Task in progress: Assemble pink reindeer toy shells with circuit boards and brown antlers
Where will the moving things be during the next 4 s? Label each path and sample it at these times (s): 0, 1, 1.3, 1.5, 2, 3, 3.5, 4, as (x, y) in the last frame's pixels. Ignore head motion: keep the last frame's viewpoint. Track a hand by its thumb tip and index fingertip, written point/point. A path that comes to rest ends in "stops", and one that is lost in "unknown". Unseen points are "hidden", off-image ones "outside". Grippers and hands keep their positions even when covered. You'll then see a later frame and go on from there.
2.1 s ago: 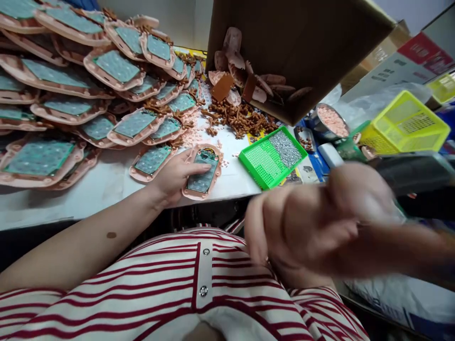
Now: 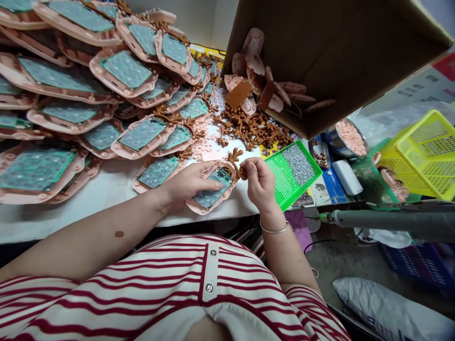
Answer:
pink toy shell with fitted circuit board: (213, 188) (211, 196) (212, 194) (211, 193) (210, 187) (209, 197) (204, 197) (213, 187)
brown antler piece: (238, 163) (230, 175) (228, 176) (232, 171) (228, 163) (227, 175) (228, 176) (229, 166)
left hand: (227, 187)/(231, 176) (225, 195)/(230, 186) (223, 194)/(227, 184) (224, 191)/(227, 186) (225, 183)/(226, 172) (224, 198)/(222, 185) (223, 197)/(217, 182) (229, 181)/(219, 159)
right hand: (246, 161)/(239, 169) (228, 173)/(228, 164) (225, 172)/(227, 166) (245, 160)/(233, 157) (226, 186)/(224, 169) (238, 180)/(235, 172) (238, 181)/(235, 177) (254, 183)/(247, 182)

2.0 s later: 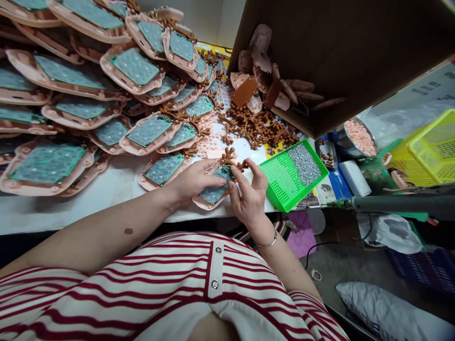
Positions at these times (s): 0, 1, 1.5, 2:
pink toy shell with fitted circuit board: (215, 186) (213, 195) (208, 195) (217, 185)
brown antler piece: (233, 161) (231, 174) (233, 174) (234, 165)
left hand: (229, 182)/(231, 170) (228, 197)/(226, 183) (227, 195)/(221, 181) (234, 180)/(224, 157)
right hand: (230, 184)/(229, 167) (243, 179)/(239, 171) (243, 179)/(240, 176) (259, 182)/(251, 181)

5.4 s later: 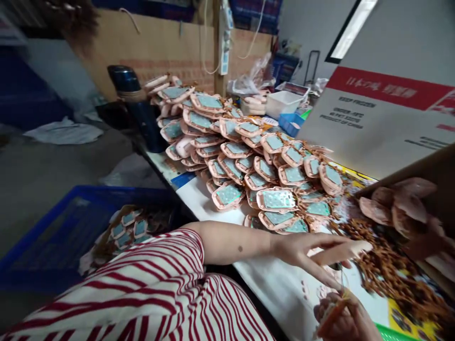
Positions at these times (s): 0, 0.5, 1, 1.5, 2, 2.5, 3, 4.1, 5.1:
pink toy shell, second casing: (341, 252) (343, 258) (340, 254) (325, 282) (326, 295) (326, 305) (325, 308) (313, 282) (318, 260)
brown and green circuit board with wired speaker: (333, 317) (310, 299) (318, 303) (308, 332) outside outside outside outside (340, 295)
left hand: (344, 293)/(366, 248) (328, 303)/(361, 257) (332, 287)/(359, 270) (327, 290)/(333, 307) (333, 308)/(331, 318) (338, 302)/(337, 318) (337, 310)/(331, 313) (336, 272)/(327, 266) (341, 246)/(334, 249)
right hand: (355, 305)/(338, 288) (306, 287)/(312, 266) (333, 313)/(350, 292) (350, 335)/(357, 320) (343, 304)/(346, 297) (354, 314)/(361, 305) (348, 309)/(352, 303) outside/(347, 316) (333, 337)/(345, 312)

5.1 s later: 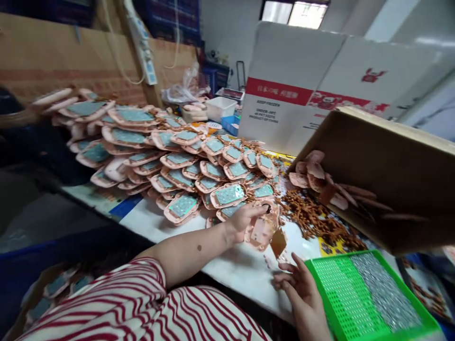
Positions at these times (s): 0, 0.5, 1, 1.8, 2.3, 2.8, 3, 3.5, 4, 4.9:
pink toy shell, second casing: (262, 225) (266, 283) (266, 271) (261, 242) (259, 270) (259, 272) (260, 271) (261, 270) (261, 271) (263, 276)
brown and green circuit board with wired speaker: (278, 243) hidden hidden (275, 276) (298, 263) (294, 253) (291, 254) (304, 274) (304, 279) (297, 261)
left hand: (271, 209)/(271, 212) (286, 287)/(290, 286) (287, 269)/(286, 268) (274, 232)/(269, 226) (282, 261)/(277, 261) (286, 280)/(279, 256) (283, 274)/(278, 257) (280, 269)/(277, 258) (283, 268)/(277, 261) (275, 271)/(276, 265)

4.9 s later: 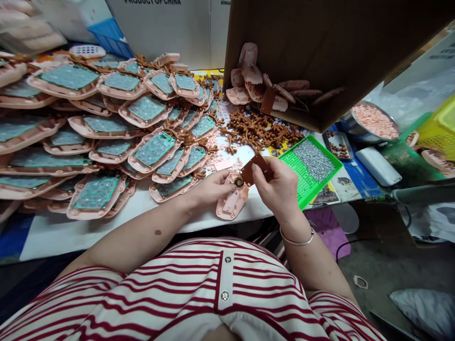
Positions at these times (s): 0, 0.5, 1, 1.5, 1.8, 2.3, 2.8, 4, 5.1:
brown and green circuit board with wired speaker: (256, 170) (255, 170) (248, 175) (250, 176) (249, 178) (249, 182) (239, 186) (234, 188) (234, 189)
left hand: (241, 187)/(242, 182) (244, 187)/(240, 186) (238, 186)/(237, 181) (241, 186)/(240, 178) (241, 185)/(237, 182) (240, 184)/(241, 177) (238, 181)/(241, 176) (240, 179)/(242, 171) (232, 177)/(230, 179)
right hand: (255, 165)/(253, 167) (253, 166)/(250, 164) (247, 176)/(243, 167) (248, 178)/(243, 172) (250, 182)/(245, 176) (250, 184)/(245, 178) (245, 195)/(236, 183) (238, 201)/(227, 195) (236, 203)/(229, 191)

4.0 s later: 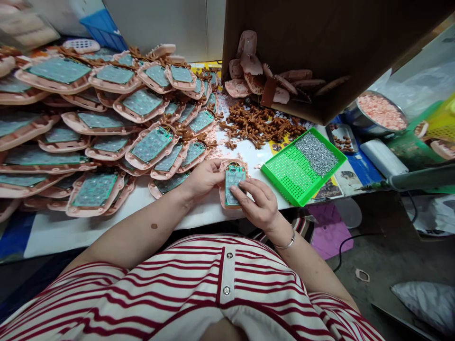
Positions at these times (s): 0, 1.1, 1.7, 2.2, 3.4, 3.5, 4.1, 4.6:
grey electric screwdriver: (425, 179) (425, 179) (425, 179) (425, 179) (425, 179) (425, 179) (425, 179) outside
pink toy shell, second casing: (232, 185) (231, 184) (230, 184) (231, 184) (227, 178) (227, 179) (227, 180) (249, 199)
brown and green circuit board with wired speaker: (235, 184) (235, 184) (231, 185) (232, 185) (227, 179) (227, 180) (227, 181) (249, 200)
left hand: (240, 174)/(242, 166) (233, 173)/(230, 174) (237, 171)/(224, 178) (239, 179)/(237, 175) (239, 169)/(239, 167) (240, 169)/(239, 167) (242, 177)/(240, 169) (264, 197)/(261, 187)
right hand: (239, 196)/(227, 191) (237, 198)/(229, 186) (224, 204)/(231, 177) (223, 205)/(230, 178) (231, 187)/(237, 159) (231, 187)/(238, 158) (230, 190)/(236, 164) (403, 197)/(401, 180)

